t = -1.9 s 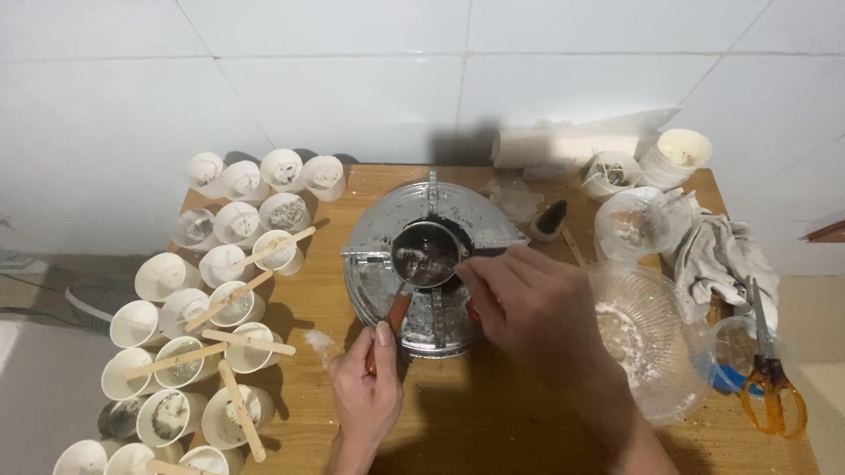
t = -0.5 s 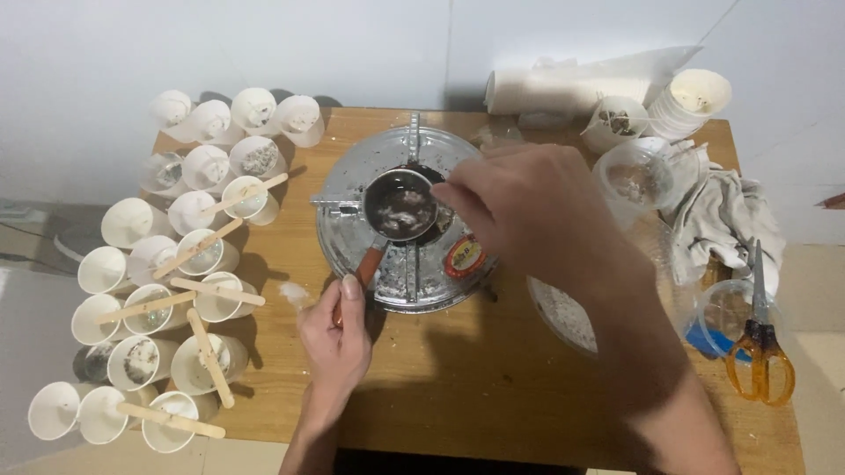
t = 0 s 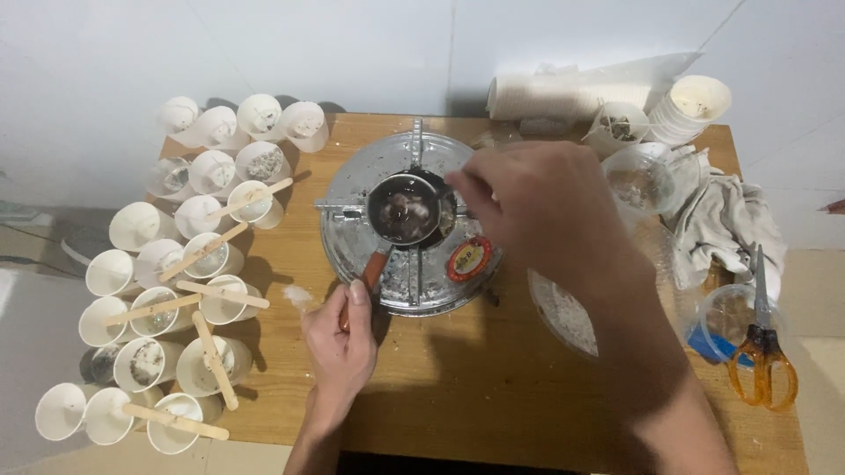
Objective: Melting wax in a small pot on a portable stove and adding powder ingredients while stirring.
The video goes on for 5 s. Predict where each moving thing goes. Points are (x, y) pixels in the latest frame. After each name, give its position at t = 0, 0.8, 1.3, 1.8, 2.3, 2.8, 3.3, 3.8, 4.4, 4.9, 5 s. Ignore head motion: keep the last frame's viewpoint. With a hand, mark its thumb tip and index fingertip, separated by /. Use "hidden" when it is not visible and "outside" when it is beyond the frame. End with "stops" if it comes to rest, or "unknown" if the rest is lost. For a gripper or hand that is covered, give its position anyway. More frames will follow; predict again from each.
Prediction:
thin metal stirring spoon: (442, 191) (436, 196) (438, 182) (436, 178) (424, 183) (420, 194) (420, 191) (428, 201) (441, 185) (431, 181) (431, 182)
right hand: (453, 176)/(482, 206) (444, 185)/(474, 215) (445, 166)/(483, 198) (441, 163)/(469, 188) (431, 177)/(446, 195) (423, 187)/(457, 208) (428, 181)/(457, 205) (434, 189)/(467, 210) (441, 167)/(479, 194) stops

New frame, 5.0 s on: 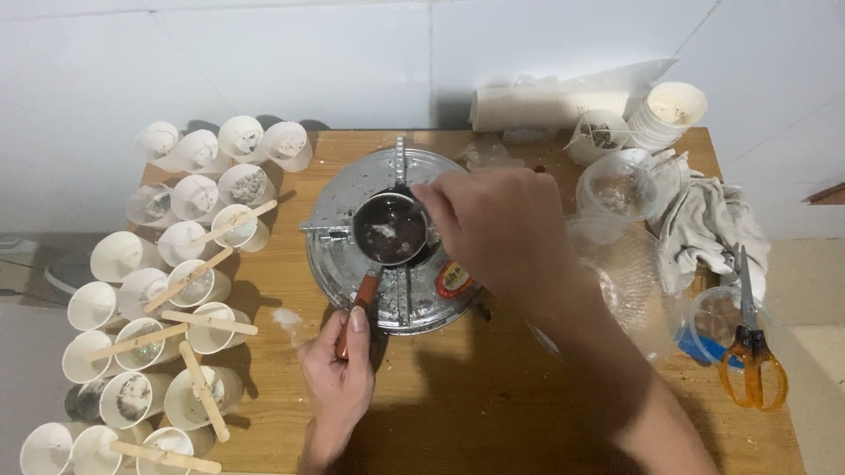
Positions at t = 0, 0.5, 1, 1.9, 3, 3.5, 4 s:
thin metal stirring spoon: (415, 202) (439, 214) (436, 206) (419, 205) (435, 206) (448, 206) (450, 214)
right hand: (419, 186)/(461, 215) (453, 181)/(483, 220) (444, 175)/(484, 213) (428, 200)/(432, 198) (447, 180)/(470, 221) (462, 181)/(469, 220) (472, 191)/(494, 239)

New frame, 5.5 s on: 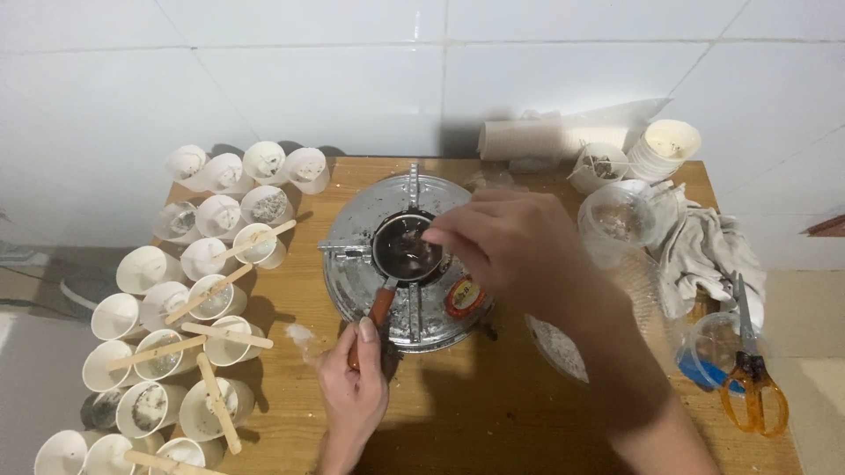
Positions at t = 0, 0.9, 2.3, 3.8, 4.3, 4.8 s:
thin metal stirring spoon: (424, 241) (421, 244) (428, 243) (406, 244) (425, 238) (431, 234)
right hand: (429, 236)/(447, 243) (429, 236)/(446, 245) (437, 235)/(461, 252) (410, 245)/(438, 252) (432, 232)/(458, 248) (436, 229)/(459, 240)

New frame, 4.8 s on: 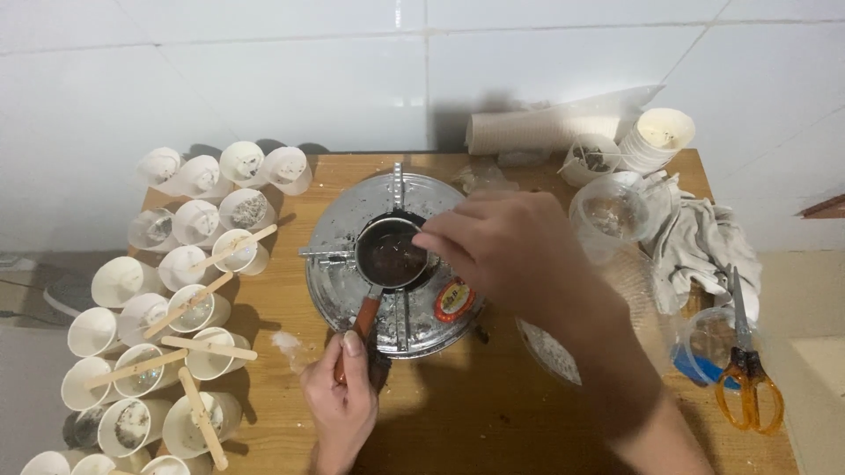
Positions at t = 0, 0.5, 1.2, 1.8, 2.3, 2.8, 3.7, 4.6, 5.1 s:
thin metal stirring spoon: (413, 241) (408, 241) (420, 239) (426, 229) (421, 229) (413, 233) (419, 236) (423, 237) (427, 233)
right hand: (418, 236)/(443, 246) (415, 237)/(444, 247) (429, 237)/(452, 246) (434, 221)/(455, 236) (433, 220)/(458, 239) (421, 225)/(447, 244) (428, 225)/(472, 247) (433, 227)/(462, 255) (434, 220)/(473, 245)

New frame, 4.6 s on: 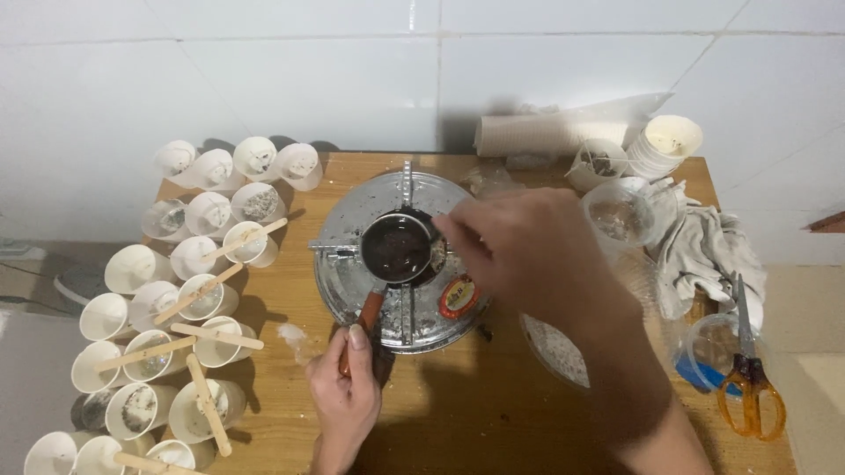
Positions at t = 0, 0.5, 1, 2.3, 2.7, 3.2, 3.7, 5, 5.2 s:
right hand: (442, 221)/(470, 250) (443, 215)/(480, 241) (445, 211)/(474, 236) (430, 233)/(473, 260) (428, 233)/(466, 252) (428, 235)/(452, 247) (434, 233)/(461, 245) (442, 217)/(466, 229) (445, 222)/(469, 239)

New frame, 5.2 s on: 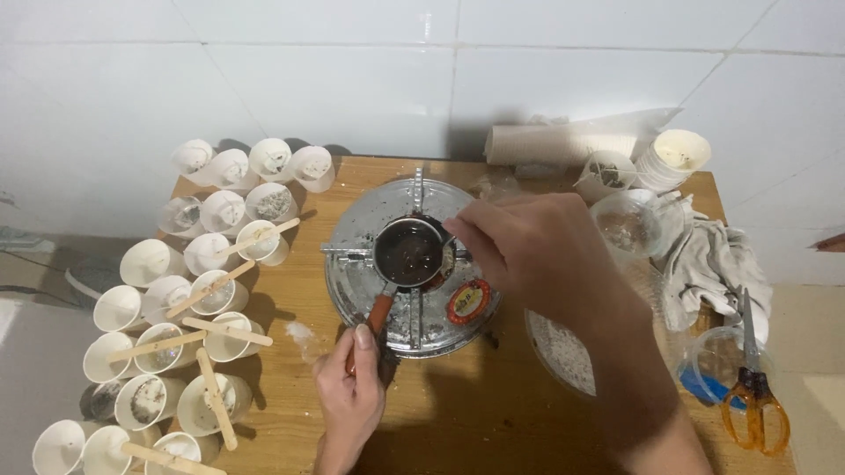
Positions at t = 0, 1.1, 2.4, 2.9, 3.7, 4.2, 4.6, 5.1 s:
thin metal stirring spoon: (445, 236) (449, 229) (448, 228) (442, 225) (456, 227) (416, 253) (429, 241) (463, 241)
right hand: (457, 225)/(480, 243) (462, 213)/(490, 231) (463, 219)/(461, 236) (453, 217)/(465, 235) (474, 212)/(485, 221) (424, 247)/(441, 260) (439, 246)/(439, 242) (489, 236)/(513, 262)

